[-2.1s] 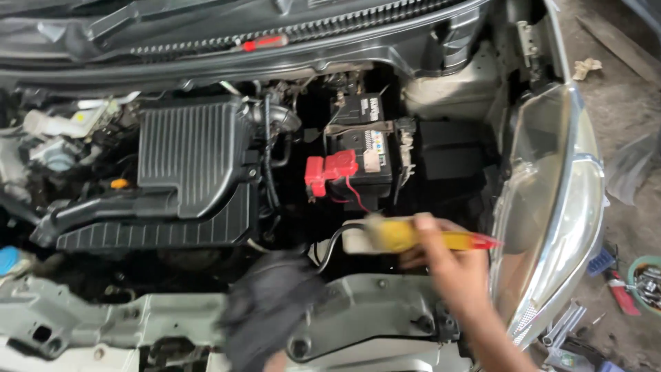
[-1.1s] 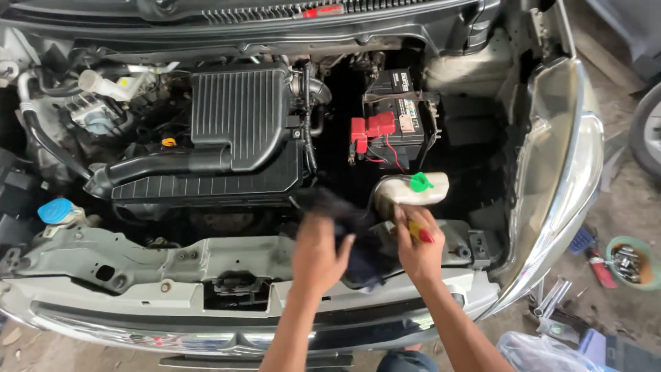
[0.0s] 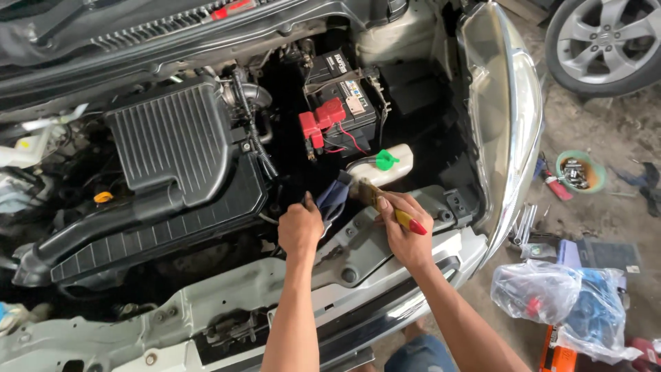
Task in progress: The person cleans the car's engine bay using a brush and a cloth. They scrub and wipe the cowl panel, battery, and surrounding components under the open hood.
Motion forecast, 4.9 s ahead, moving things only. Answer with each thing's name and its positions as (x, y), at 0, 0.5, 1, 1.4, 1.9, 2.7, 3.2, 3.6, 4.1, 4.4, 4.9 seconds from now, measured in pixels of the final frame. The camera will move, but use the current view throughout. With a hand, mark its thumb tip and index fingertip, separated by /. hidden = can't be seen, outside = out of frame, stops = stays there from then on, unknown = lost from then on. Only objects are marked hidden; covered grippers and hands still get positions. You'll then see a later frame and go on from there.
yellow brush with red tip: (384, 204) (313, 91) (327, 139) (341, 114) (392, 134) (422, 142) (520, 155) (501, 186) (494, 191) (488, 202) (488, 208)
dark cloth rag: (325, 198) (328, 213) (325, 202) (280, 173) (332, 99) (335, 108) (334, 148) (408, 206) (407, 198) (406, 208) (410, 217)
left hand: (306, 195)/(305, 216) (327, 201)/(320, 214) (316, 198)/(313, 209) (247, 187)/(248, 175) (330, 100)/(323, 85) (343, 112)/(328, 95) (329, 147)/(327, 135) (404, 199)/(399, 191) (407, 198)/(393, 187) (406, 212)/(394, 197) (404, 216)/(389, 206)
right hand: (381, 201)/(375, 198) (310, 100)/(304, 93) (328, 131)/(320, 135) (340, 134)/(331, 125) (381, 144)/(374, 132) (413, 152)/(408, 146) (507, 148)/(499, 149) (484, 182)/(484, 185) (479, 191)/(477, 184) (475, 198)/(475, 191) (476, 207)/(478, 201)

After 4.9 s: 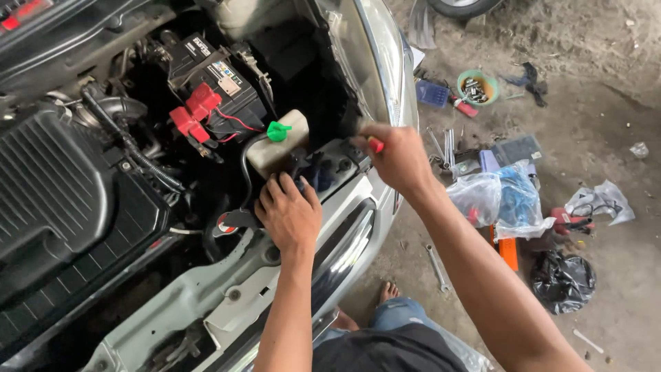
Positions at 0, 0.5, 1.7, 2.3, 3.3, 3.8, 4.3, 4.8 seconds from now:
yellow brush with red tip: (366, 144) (383, 125) (400, 181) (315, 129) (352, 81) (370, 65) stops
dark cloth rag: (305, 178) (306, 175) (305, 173) (293, 176) (343, 136) (347, 124) (336, 151) (371, 144)
left hand: (298, 179)/(282, 175) (300, 177)/(286, 174) (300, 178)/(286, 175) (278, 182)/(271, 185) (344, 133)/(332, 134) (368, 136)/(348, 123) (332, 141)/(325, 134) (389, 155)/(381, 133)
right hand: (355, 147)/(355, 141) (363, 139)/(363, 135) (390, 182)/(387, 174) (297, 129)/(321, 128) (343, 93)/(337, 73) (362, 64)/(356, 51) (365, 59)/(358, 48) (363, 66)/(357, 57)

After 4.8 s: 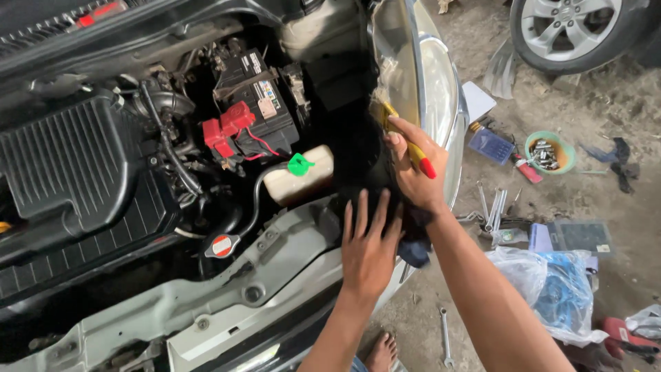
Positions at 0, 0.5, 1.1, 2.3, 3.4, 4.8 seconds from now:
yellow brush with red tip: (403, 136) (403, 137) (399, 140) (361, 164) (263, 253) (199, 370)
dark cloth rag: (384, 215) (351, 228) (340, 217) (284, 275) (170, 333) (155, 325)
left hand: (401, 232)/(397, 208) (351, 242)/(341, 219) (344, 202)/(344, 192) (328, 295)/(320, 270) (197, 328)/(188, 310) (158, 344)/(141, 333)
right hand: (394, 135)/(392, 122) (394, 135)/(390, 122) (390, 137)/(385, 123) (354, 163)/(351, 145) (248, 265)/(241, 253) (199, 365)/(190, 343)

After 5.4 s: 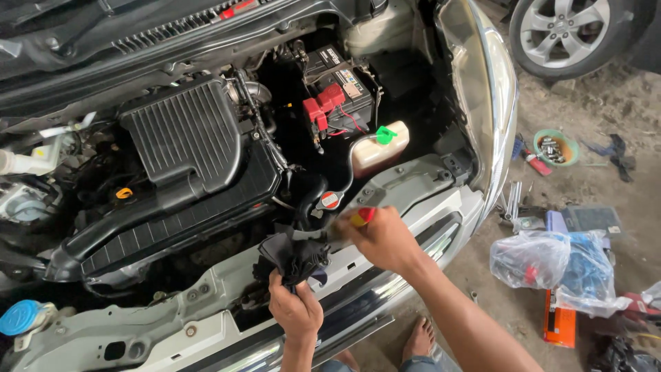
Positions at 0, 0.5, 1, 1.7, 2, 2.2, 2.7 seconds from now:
yellow brush with red tip: (351, 221) (363, 203) (335, 234) (411, 173) stops
dark cloth rag: (294, 258) (294, 261) (293, 256) (383, 196) (330, 234) (340, 224) (327, 233)
left hand: (300, 284)/(281, 273) (299, 286)/(281, 272) (298, 284)/(280, 273) (382, 205)/(380, 190) (340, 241)/(340, 222) (357, 233)/(353, 215) (358, 241)/(350, 219)
right hand: (341, 228)/(338, 236) (351, 210)/(354, 221) (332, 234)/(320, 227) (403, 177)/(403, 164) (406, 181)/(403, 163) (405, 179)/(400, 162) (398, 179)/(398, 163)

